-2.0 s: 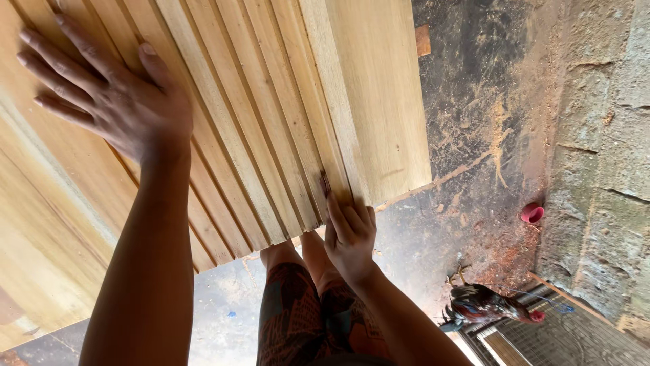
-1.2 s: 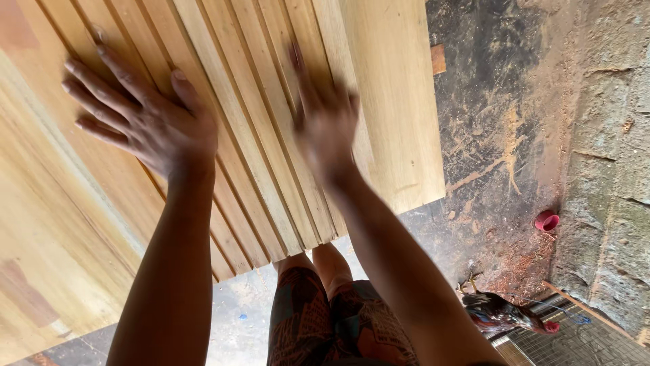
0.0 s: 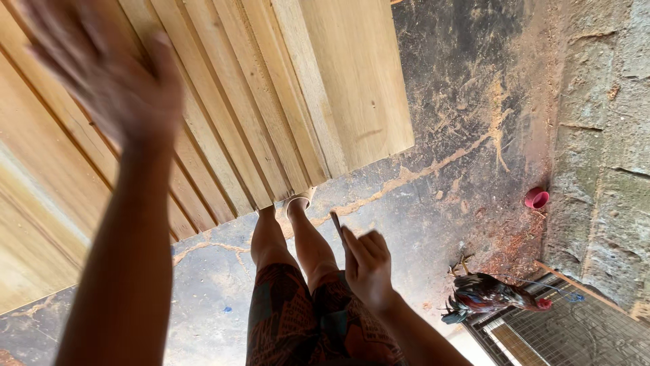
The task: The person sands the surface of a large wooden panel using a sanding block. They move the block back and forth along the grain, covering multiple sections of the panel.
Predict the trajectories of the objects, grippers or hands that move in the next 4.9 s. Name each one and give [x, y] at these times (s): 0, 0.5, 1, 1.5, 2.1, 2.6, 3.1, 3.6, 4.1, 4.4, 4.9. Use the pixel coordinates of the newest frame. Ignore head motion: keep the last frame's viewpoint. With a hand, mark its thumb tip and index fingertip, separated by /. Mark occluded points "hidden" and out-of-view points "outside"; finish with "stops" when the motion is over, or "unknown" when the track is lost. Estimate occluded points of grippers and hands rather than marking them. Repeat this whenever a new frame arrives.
thin dark reddish sanding block: [337, 225] [317, 142] [302, 106] [295, 79] [290, 70] [283, 66] [297, 92] [295, 86] [273, 29] outside outside
left hand: [154, 29]/outside [227, 79]/[168, 29] [227, 78]/[168, 25] [227, 75]/[165, 18] [234, 82]/[169, 23] [229, 77]/[169, 25] [230, 78]/[168, 25] [231, 78]/[169, 25] [231, 78]/[166, 24] [231, 81]/[167, 28] [227, 76]/[161, 21]
right hand: [351, 242]/[345, 230] [337, 163]/[326, 137] [316, 137]/[311, 117] [307, 115]/[302, 91] [300, 104]/[296, 79] [298, 100]/[290, 72] [305, 117]/[300, 97] [304, 111]/[299, 90] [285, 61]/[279, 37] outside outside

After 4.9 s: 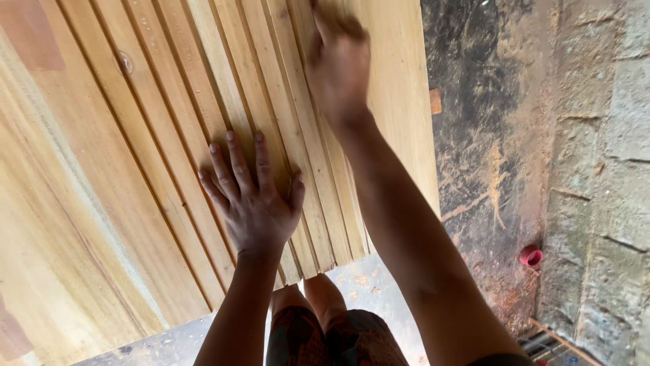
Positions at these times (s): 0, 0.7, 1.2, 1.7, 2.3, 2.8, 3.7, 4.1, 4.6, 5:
thin dark reddish sanding block: [314, 6] [334, 129] [329, 77] [322, 39] [338, 132] [336, 127] [351, 178] [348, 157] [329, 89] [344, 151]
left hand: [299, 174]/[256, 134] [297, 176]/[255, 138] [298, 180]/[257, 141] [298, 180]/[258, 143] [299, 182]/[257, 143] [300, 183]/[260, 147] [304, 179]/[265, 141] stops
right hand: [324, 34]/[313, 17] [345, 152]/[336, 134] [340, 86]/[328, 62] [334, 52]/[330, 27] [352, 143]/[341, 118] [350, 155]/[342, 129] [360, 211]/[355, 191] [352, 186]/[350, 157] [336, 113]/[329, 84] [353, 173]/[344, 148]

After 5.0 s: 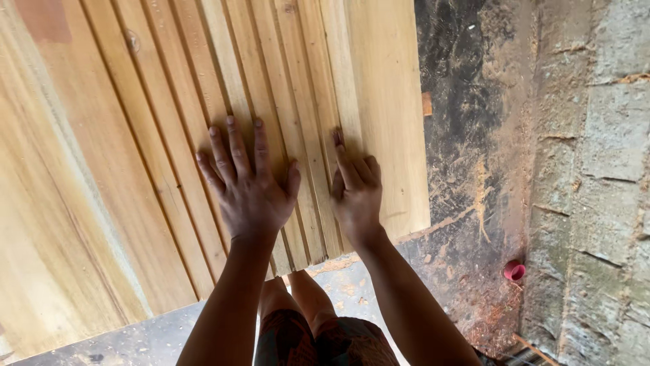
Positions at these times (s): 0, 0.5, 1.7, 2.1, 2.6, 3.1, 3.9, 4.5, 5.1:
thin dark reddish sanding block: [338, 140] [350, 183] [345, 134] [331, 37] [345, 154] [356, 211] [348, 310] [354, 285] [348, 267]
left hand: [296, 165]/[258, 122] [293, 160]/[257, 118] [302, 163]/[265, 122] [299, 165]/[264, 122] [297, 164]/[260, 123] [294, 164]/[258, 122] [349, 293]/[332, 247] [329, 251]/[308, 222] [331, 253]/[305, 224]
right hand: [345, 162]/[338, 137] [360, 194]/[348, 170] [353, 160]/[348, 143] [337, 72]/[330, 47] [356, 161]/[347, 137] [363, 219]/[357, 200] [354, 319]/[350, 301] [360, 306]/[360, 288] [358, 296]/[355, 280]

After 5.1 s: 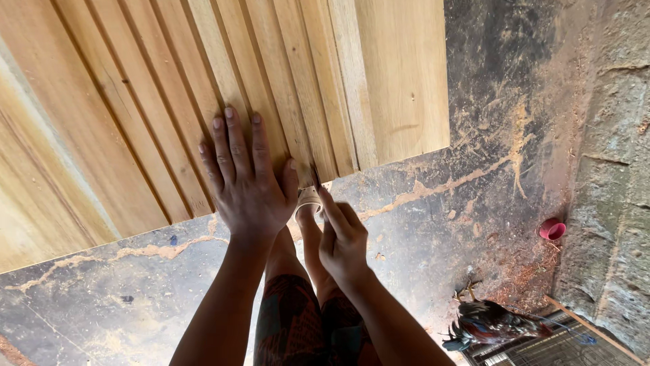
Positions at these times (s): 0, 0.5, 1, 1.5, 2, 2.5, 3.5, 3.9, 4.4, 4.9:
thin dark reddish sanding block: [317, 181] [318, 180] [316, 175] [317, 173] [320, 180] [318, 169] [343, 215] [322, 191] [324, 192] [318, 170]
right hand: [330, 215]/[323, 194] [331, 211]/[321, 186] [330, 211]/[324, 185] [331, 211]/[322, 184] [330, 210]/[322, 185] [333, 206]/[326, 181] [349, 242]/[347, 221] [331, 220]/[325, 195] [329, 220]/[325, 196] [329, 211]/[323, 184]

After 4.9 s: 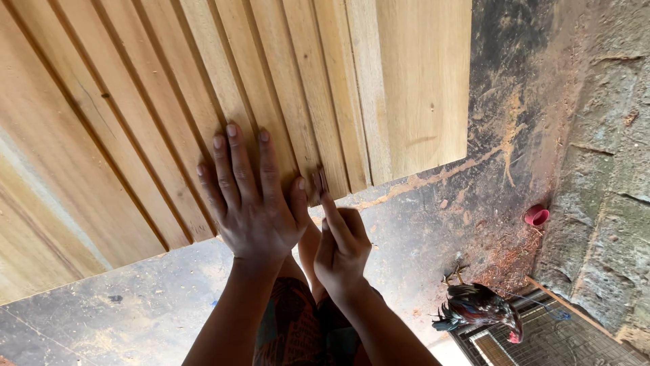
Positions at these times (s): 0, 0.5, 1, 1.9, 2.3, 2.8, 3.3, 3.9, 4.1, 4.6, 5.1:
thin dark reddish sanding block: [322, 183] [333, 205] [325, 180] [354, 266] [330, 206] [328, 198] [328, 193] [346, 179] [335, 170] [347, 188] [352, 191]
left hand: [300, 174]/[263, 132] [301, 175]/[264, 131] [300, 177]/[264, 135] [364, 262]/[351, 244] [336, 226]/[320, 213] [340, 218]/[321, 202] [337, 215]/[329, 201] [351, 200]/[341, 186] [347, 202]/[337, 188] [348, 204]/[342, 191] [354, 203]/[346, 186]
right hand: [334, 227]/[329, 200] [340, 224]/[336, 202] [343, 219]/[340, 195] [358, 278]/[359, 242] [377, 47]/outside [313, 19]/outside [322, 6]/outside [326, 9]/outside [325, 7]/outside [329, 7]/outside [328, 6]/outside

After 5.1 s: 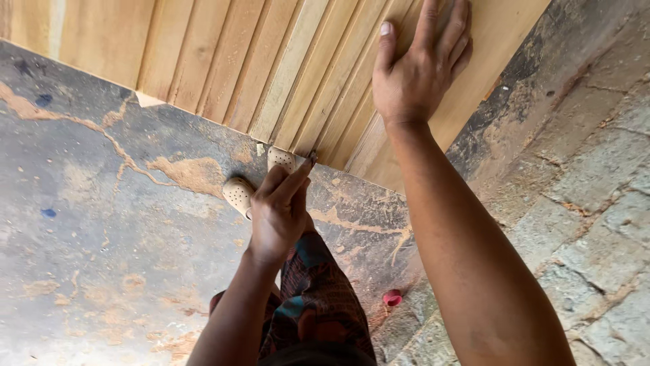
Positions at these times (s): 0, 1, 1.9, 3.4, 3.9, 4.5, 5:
thin dark reddish sanding block: [312, 158] [312, 140] [313, 130] [322, 110] [361, 43] [373, 18] [343, 65]
left hand: [306, 168]/[311, 150] [303, 165]/[310, 151] [300, 162]/[306, 147] [310, 131]/[317, 114] [342, 57]/[353, 39] [367, 28]/[371, 18] [332, 78]/[341, 67]

